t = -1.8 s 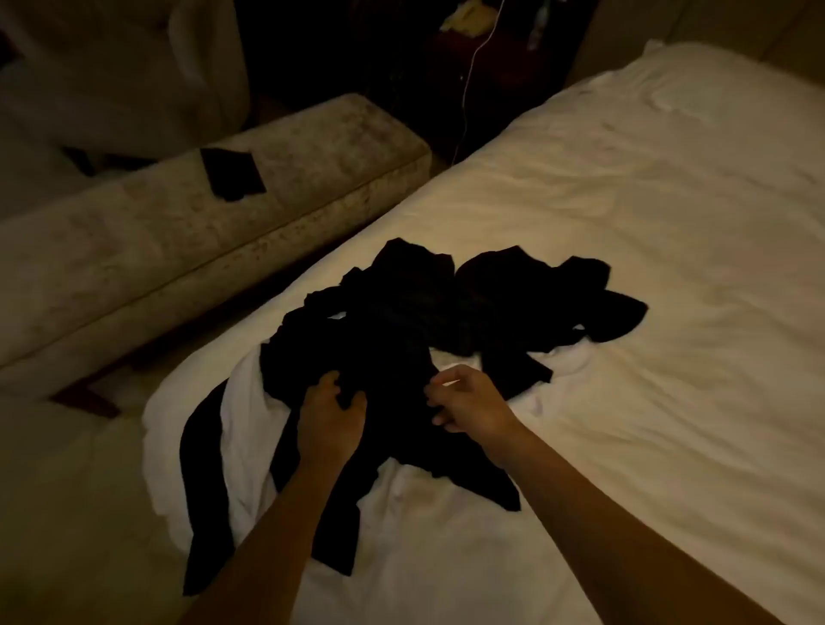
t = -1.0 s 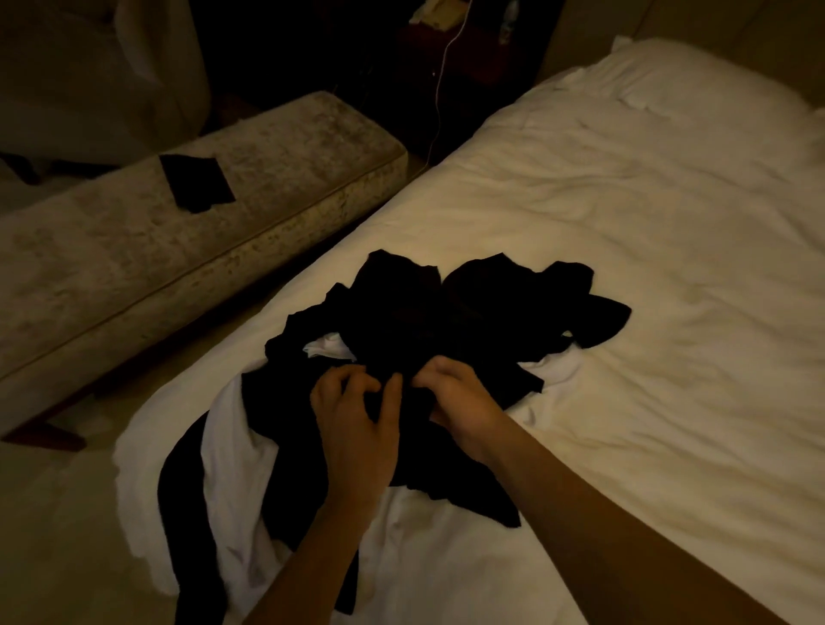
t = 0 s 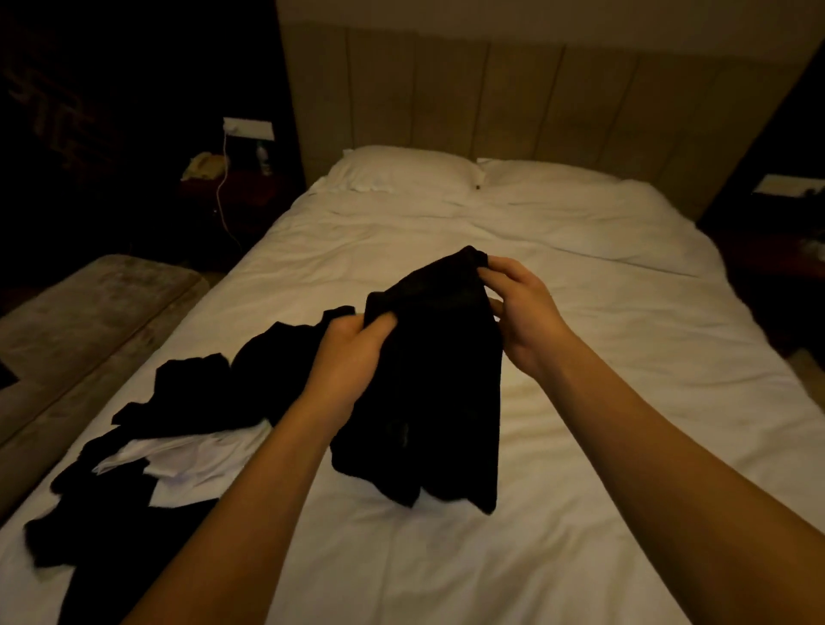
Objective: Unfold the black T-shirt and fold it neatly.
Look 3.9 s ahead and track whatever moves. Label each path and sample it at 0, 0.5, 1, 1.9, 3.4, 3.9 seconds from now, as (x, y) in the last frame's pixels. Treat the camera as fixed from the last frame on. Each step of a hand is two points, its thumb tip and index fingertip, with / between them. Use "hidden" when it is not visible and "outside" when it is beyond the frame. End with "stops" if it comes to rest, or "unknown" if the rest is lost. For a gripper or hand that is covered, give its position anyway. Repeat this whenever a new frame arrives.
black T-shirt with cartoon print: (428, 380) (528, 410) (563, 402) (569, 442) (500, 401) (522, 454)
left hand: (400, 314)/(411, 332) (544, 250)/(552, 261) (474, 294)/(472, 318) (599, 197)/(632, 192) (365, 248)/(351, 257) (557, 305)/(576, 291)
right hand: (476, 266)/(466, 260) (568, 358)/(549, 339) (678, 313)/(652, 295) (603, 301)/(552, 290) (608, 271)/(602, 280) (569, 284)/(548, 284)

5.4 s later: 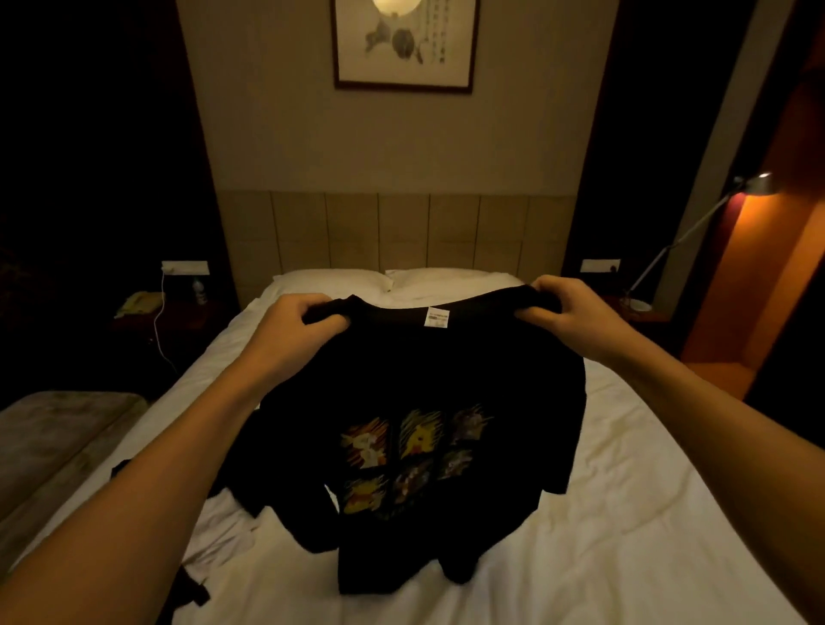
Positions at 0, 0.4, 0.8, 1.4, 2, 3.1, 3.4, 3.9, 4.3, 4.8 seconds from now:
black T-shirt with cartoon print: (412, 457) (423, 621) outside (423, 521) (421, 529) (406, 531) (414, 543) (406, 535) (413, 552) (415, 545)
left hand: (347, 316)/(352, 319) (318, 252)/(328, 271) (351, 430)/(347, 446) (380, 426)/(364, 439) (381, 439)/(374, 445) (286, 466)/(283, 470) (275, 496)/(269, 498) (271, 475)/(268, 474) (253, 504)/(241, 492) (385, 470)/(383, 476)
right hand: (514, 308)/(517, 305) (586, 241)/(570, 230) (505, 435)/(514, 437) (462, 430)/(467, 430) (448, 444)/(459, 434) (297, 520)/(311, 538) (305, 513)/(310, 533) (296, 517)/(305, 520) (277, 539)/(277, 559) (432, 494)/(430, 499)

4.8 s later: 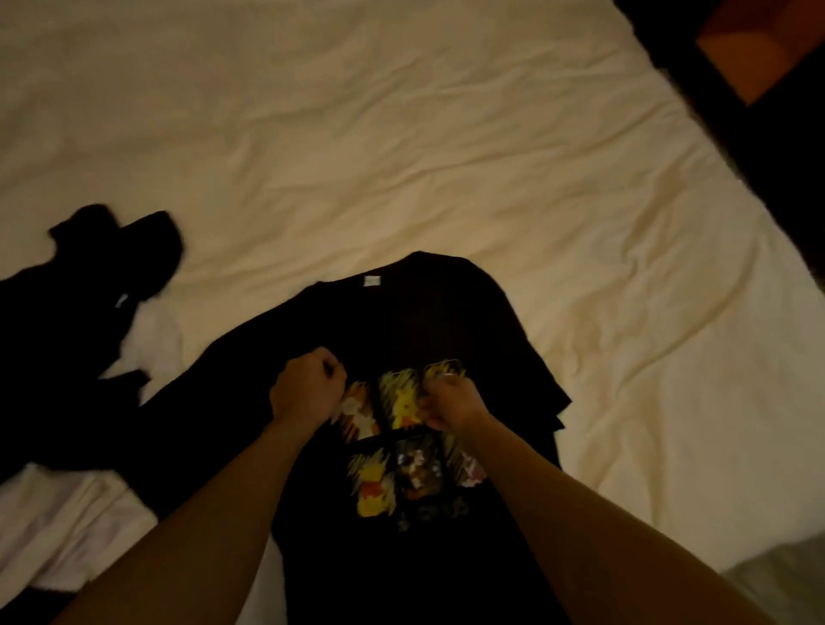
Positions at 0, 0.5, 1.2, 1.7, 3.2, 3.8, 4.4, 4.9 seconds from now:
black T-shirt with cartoon print: (415, 470) (419, 463) (434, 447) (440, 461) (433, 468) (445, 508) (452, 546) (458, 583)
left hand: (340, 361)/(339, 369) (515, 367)/(510, 363) (516, 347)/(513, 343) (502, 367)/(497, 364) (452, 459)/(451, 454) outside outside outside
right hand: (426, 382)/(424, 391) (543, 386)/(553, 394) (602, 301)/(625, 312) (592, 316)/(592, 316) (569, 405)/(592, 401) (586, 610)/(593, 595) outside/(639, 592) outside/(620, 624)

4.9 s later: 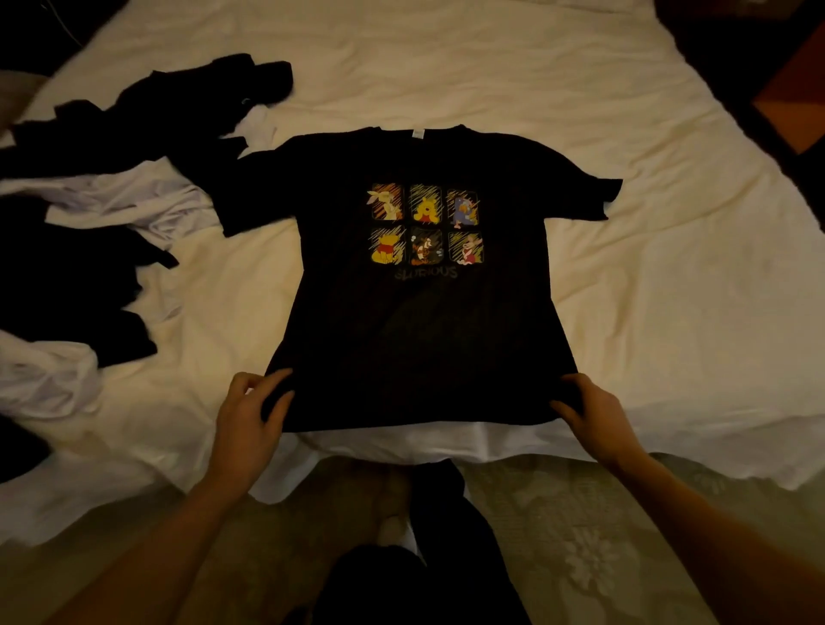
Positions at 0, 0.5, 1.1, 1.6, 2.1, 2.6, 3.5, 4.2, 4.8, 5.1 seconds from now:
black T-shirt with cartoon print: (425, 271) (426, 291) (425, 298) (426, 291) (428, 291) (428, 287) (429, 284) (435, 281) (435, 279) (442, 287)
left hand: (286, 394)/(286, 366) (294, 418)/(293, 386) (257, 401)/(262, 388) (265, 385)/(274, 379) (279, 362)/(290, 379) (275, 402)/(269, 392) (267, 433)/(264, 414) (258, 430)/(275, 420) (286, 406)/(301, 404) (309, 310)/(300, 288)
right hand: (552, 402)/(559, 380) (564, 408)/(570, 392) (586, 420)/(589, 410) (599, 397)/(595, 398) (566, 424)/(595, 412) (618, 408)/(619, 398) (609, 422)/(609, 417) (637, 420)/(619, 409) (591, 392)/(588, 391) (525, 316)/(518, 316)

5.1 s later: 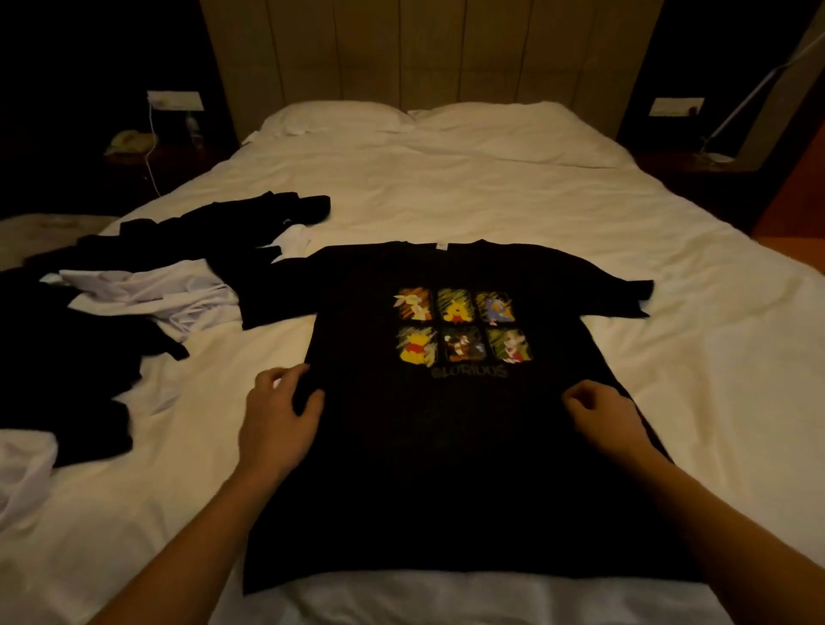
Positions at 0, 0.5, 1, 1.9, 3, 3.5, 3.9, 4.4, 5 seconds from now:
black T-shirt with cartoon print: (464, 387) (464, 387) (465, 357) (450, 339) (462, 353) (458, 348) (456, 322) (466, 312) (499, 285)
left hand: (317, 389)/(310, 365) (294, 340)/(297, 349) (260, 275)/(255, 279) (251, 262)/(251, 268) (372, 251)/(358, 248) (342, 247)/(333, 249) (425, 229)/(423, 231) (597, 278)/(601, 265) (621, 239)/(628, 238)
right hand: (569, 401)/(559, 401) (435, 345)/(436, 349) (321, 308)/(319, 307) (269, 291)/(273, 292) (412, 293)/(408, 298) (416, 309)/(415, 316) (548, 276)/(549, 283) (608, 304)/(614, 305) (644, 277)/(640, 280)

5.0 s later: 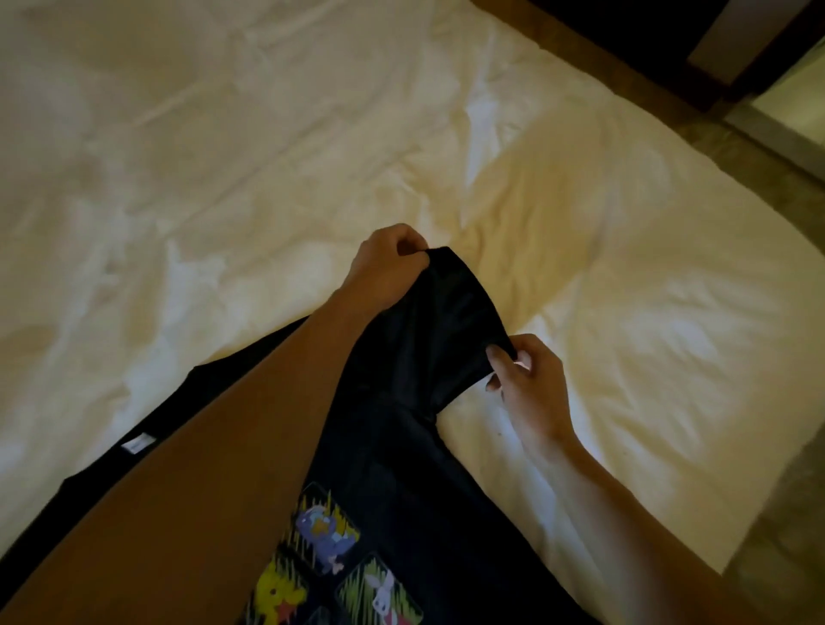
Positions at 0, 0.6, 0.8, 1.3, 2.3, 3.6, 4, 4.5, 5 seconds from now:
black T-shirt with cartoon print: (316, 561) (300, 618) outside outside (270, 624) (263, 583) (270, 583) outside outside
left hand: (420, 256)/(429, 250) (234, 451)/(244, 439) (198, 487)/(191, 469) (172, 592)/(108, 567) (44, 510)/(43, 508) (160, 550)/(117, 510) (22, 498)/outside outside outside
right hand: (492, 348)/(490, 355) (345, 526)/(347, 504) (324, 507)/(332, 483) (291, 480)/(290, 463) (234, 353)/(243, 341) (203, 434)/(212, 422) (240, 326)/(252, 302) (201, 346)/(219, 331) (419, 492)/(385, 467)

